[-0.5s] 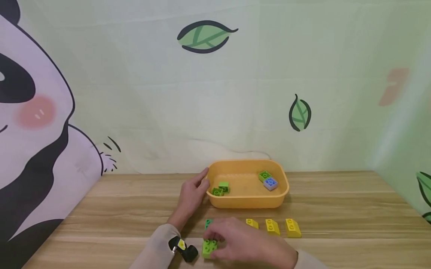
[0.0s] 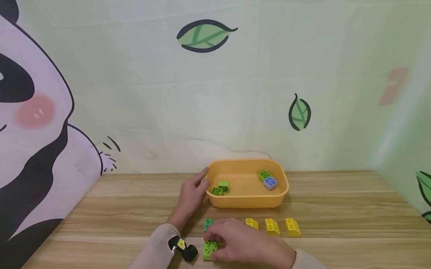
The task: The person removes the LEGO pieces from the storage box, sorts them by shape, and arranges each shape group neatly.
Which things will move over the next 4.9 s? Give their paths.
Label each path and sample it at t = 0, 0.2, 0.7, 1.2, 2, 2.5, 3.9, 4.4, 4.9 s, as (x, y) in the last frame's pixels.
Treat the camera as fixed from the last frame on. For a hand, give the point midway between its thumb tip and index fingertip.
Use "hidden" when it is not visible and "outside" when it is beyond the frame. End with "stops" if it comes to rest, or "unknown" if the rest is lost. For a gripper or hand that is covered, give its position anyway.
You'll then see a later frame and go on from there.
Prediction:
right hand: (204, 241) (205, 241) (205, 242) (206, 231) (217, 200) (224, 182) (222, 181) (224, 183) (225, 176)

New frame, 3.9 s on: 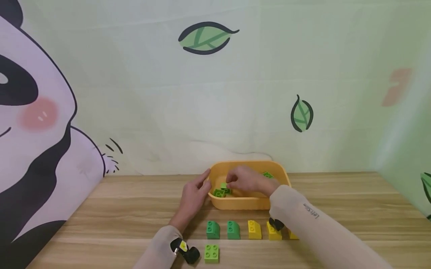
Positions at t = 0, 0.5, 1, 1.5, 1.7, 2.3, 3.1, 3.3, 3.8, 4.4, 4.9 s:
lime green square LEGO brick: (226, 188) (228, 189) (231, 181) (234, 187) (234, 194) (238, 223) (234, 251) (233, 253) stops
right hand: (224, 182) (226, 184) (227, 177) (230, 184) (230, 191) (233, 217) (227, 244) (227, 246) (226, 249) (228, 227) (223, 202)

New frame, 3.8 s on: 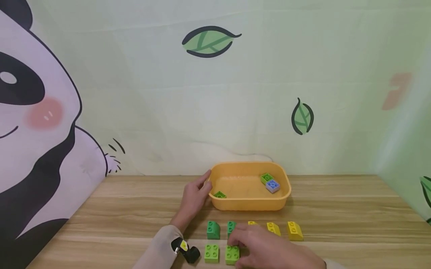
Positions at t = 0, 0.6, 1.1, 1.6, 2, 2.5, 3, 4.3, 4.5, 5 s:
lime green square LEGO brick: (220, 195) (220, 195) (220, 195) (220, 195) (220, 195) (220, 195) (220, 195) (222, 192) (223, 188) (228, 183)
right hand: (226, 249) (228, 227) (224, 202) (221, 190) (220, 185) (220, 186) (219, 188) (220, 188) (220, 184) (224, 179)

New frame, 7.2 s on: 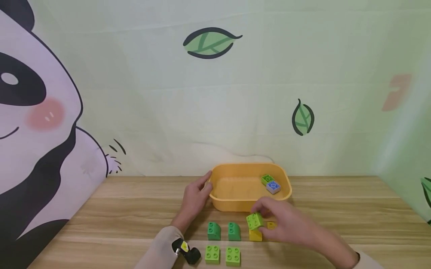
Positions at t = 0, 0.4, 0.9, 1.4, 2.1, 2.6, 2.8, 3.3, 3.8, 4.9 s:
lime green square LEGO brick: (255, 221) (255, 227) (255, 232) (256, 238) (256, 245) (256, 251) (256, 251) (255, 253) stops
right hand: (249, 216) (248, 221) (250, 225) (252, 231) (251, 237) (250, 243) (250, 244) (250, 246) (250, 246) (253, 208)

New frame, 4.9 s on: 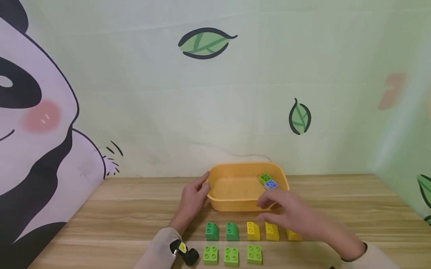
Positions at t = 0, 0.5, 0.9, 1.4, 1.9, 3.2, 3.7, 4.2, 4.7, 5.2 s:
light blue square LEGO brick: (271, 185) (271, 185) (271, 185) (269, 187) (269, 187) (269, 190) (264, 185) (263, 187) (267, 197) (268, 214)
right hand: (250, 208) (256, 184) (260, 183) (259, 185) (260, 186) (258, 187) (255, 183) (254, 184) (258, 195) (260, 209)

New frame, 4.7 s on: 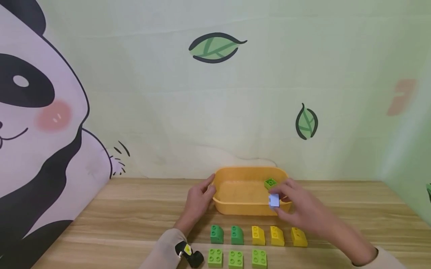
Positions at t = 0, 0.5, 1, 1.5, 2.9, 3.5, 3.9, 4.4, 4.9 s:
light blue square LEGO brick: (274, 200) (275, 217) (279, 226) (279, 234) (281, 251) (280, 258) stops
right hand: (264, 198) (266, 212) (268, 221) (271, 228) (273, 244) (272, 253) (270, 253) (270, 253) (271, 249)

